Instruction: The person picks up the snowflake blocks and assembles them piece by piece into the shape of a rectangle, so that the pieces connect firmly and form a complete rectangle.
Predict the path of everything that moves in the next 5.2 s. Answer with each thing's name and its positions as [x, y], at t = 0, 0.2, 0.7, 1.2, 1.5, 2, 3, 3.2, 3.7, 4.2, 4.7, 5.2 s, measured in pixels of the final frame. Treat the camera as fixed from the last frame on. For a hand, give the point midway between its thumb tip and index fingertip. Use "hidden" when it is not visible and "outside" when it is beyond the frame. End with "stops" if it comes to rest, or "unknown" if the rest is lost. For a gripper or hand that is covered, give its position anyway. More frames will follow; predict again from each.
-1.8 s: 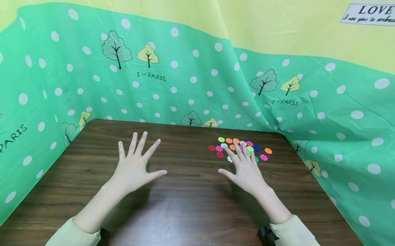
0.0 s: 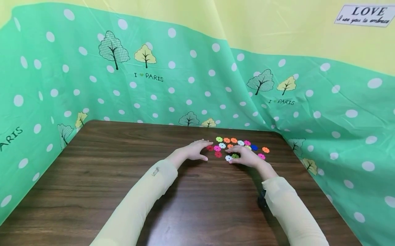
red snowflake block: [210, 148] [211, 149] [206, 154] [203, 158] [200, 160] [194, 159] [184, 151] [183, 152] [181, 154] [179, 157] [181, 162] [181, 161]
white snowflake block: [229, 158] [229, 158] [228, 158] [228, 157] [228, 157] [225, 156] [204, 151] [201, 151] [192, 154] [187, 157] [188, 162] [188, 161]
left hand: [217, 152] [217, 152] [213, 155] [209, 158] [207, 162] [201, 159] [192, 150] [190, 150] [186, 152] [186, 155] [188, 160] [187, 159]
right hand: [234, 157] [234, 157] [234, 159] [234, 158] [233, 158] [229, 156] [209, 152] [207, 152] [198, 156] [193, 159] [195, 164] [195, 164]

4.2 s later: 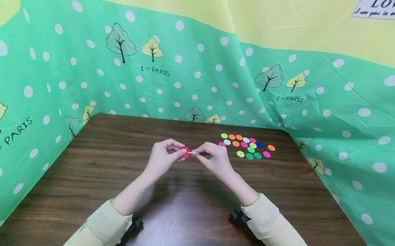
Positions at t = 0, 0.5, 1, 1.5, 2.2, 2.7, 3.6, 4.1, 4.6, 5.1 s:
red snowflake block: [185, 153] [186, 157] [186, 157] [181, 154] [178, 151] [177, 152] [177, 152] [177, 152] [179, 149] [180, 148]
white snowflake block: [193, 153] [194, 157] [193, 157] [188, 154] [185, 151] stops
yellow-green snowflake block: [241, 154] [241, 154] [241, 154] [241, 154] [241, 154] [241, 154] [241, 154] [243, 154] [241, 148] [232, 146]
right hand: [199, 155] [200, 160] [201, 160] [220, 153] [239, 147] [246, 152] [246, 154] [247, 154] [244, 149] [237, 146]

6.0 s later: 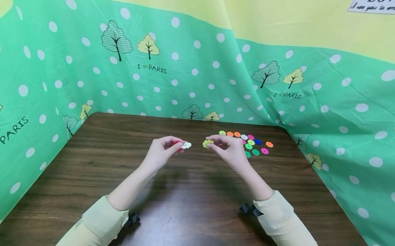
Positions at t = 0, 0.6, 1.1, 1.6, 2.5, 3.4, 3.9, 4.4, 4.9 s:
red snowflake block: [180, 143] [180, 145] [179, 145] [179, 146] [177, 144] [169, 143] stops
white snowflake block: [186, 146] [189, 147] [189, 148] [187, 149] [185, 148] [176, 145] stops
yellow-green snowflake block: [208, 143] [199, 145] [196, 147] [195, 148] [193, 148] [184, 144] stops
left hand: [190, 145] [192, 146] [193, 146] [192, 147] [190, 145] [181, 143] stops
right hand: [213, 144] [204, 144] [202, 146] [200, 148] [202, 147] [236, 137] [248, 146] [253, 153] [253, 155]

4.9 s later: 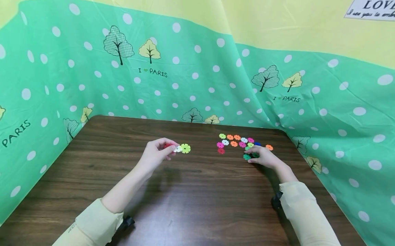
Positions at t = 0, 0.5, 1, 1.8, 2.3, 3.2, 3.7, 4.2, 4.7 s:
green snowflake block: [246, 157] [247, 157] [248, 157] [236, 145] [227, 140] [210, 144] [202, 147] [200, 148] [197, 150]
left hand: [182, 147] [184, 147] [185, 148] [185, 147] [186, 147] [191, 145] [193, 146] [192, 147] [191, 150]
right hand: [253, 158] [253, 158] [254, 158] [242, 145] [234, 138] [215, 141] [206, 146] [204, 146] [203, 149]

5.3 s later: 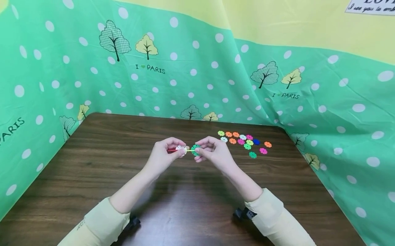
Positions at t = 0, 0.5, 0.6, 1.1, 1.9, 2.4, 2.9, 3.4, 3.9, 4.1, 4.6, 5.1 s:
red snowflake block: [172, 150] [170, 150] [169, 150] [167, 150] [163, 149] stops
white snowflake block: [181, 150] [179, 149] [179, 149] [176, 148] [172, 148] stops
yellow-green snowflake block: [189, 150] [188, 150] [187, 150] [184, 150] [180, 149] [180, 149] [181, 149] [181, 149] [180, 148] stops
green snowflake block: [196, 150] [195, 150] [194, 150] [191, 150] [188, 149] [187, 149] [188, 149] [188, 149] [188, 148] stops
red snowflake block: [220, 148] [220, 148] [220, 148] [220, 148] [220, 148] [220, 148] [220, 148] [219, 148] [219, 147] [220, 147] [220, 142] [217, 139]
left hand: [192, 150] [189, 149] [189, 150] [186, 150] stops
right hand: [201, 148] [207, 145] [210, 144] [221, 146] [225, 148] [225, 147] [226, 148] [223, 148] [224, 149] [225, 149] [226, 144] [222, 140]

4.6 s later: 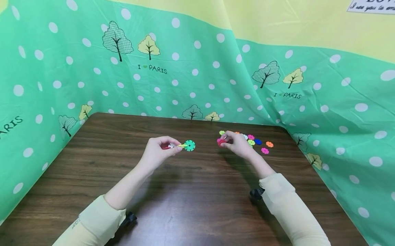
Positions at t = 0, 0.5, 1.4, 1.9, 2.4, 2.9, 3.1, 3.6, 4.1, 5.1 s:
white snowflake block: [173, 146] [173, 146] [176, 146] [178, 147] [177, 149] [176, 150] [175, 150] [172, 148] [166, 146] [164, 146]
yellow-green snowflake block: [183, 146] [183, 145] [185, 146] [186, 146] [185, 148] [183, 149] [183, 149] [180, 148] [174, 145] [172, 145]
green snowflake block: [190, 146] [190, 145] [192, 146] [194, 147] [193, 149] [192, 150] [191, 150] [188, 148] [182, 146] [180, 146]
red snowflake block: [222, 141] [219, 138] [205, 143] [203, 144] [201, 147] [200, 148] [199, 148] [196, 147] [191, 144] [189, 144]
right hand: [228, 143] [223, 140] [211, 144] [209, 146] [208, 149] [205, 150] [205, 151] [213, 148] [234, 146] [261, 153]

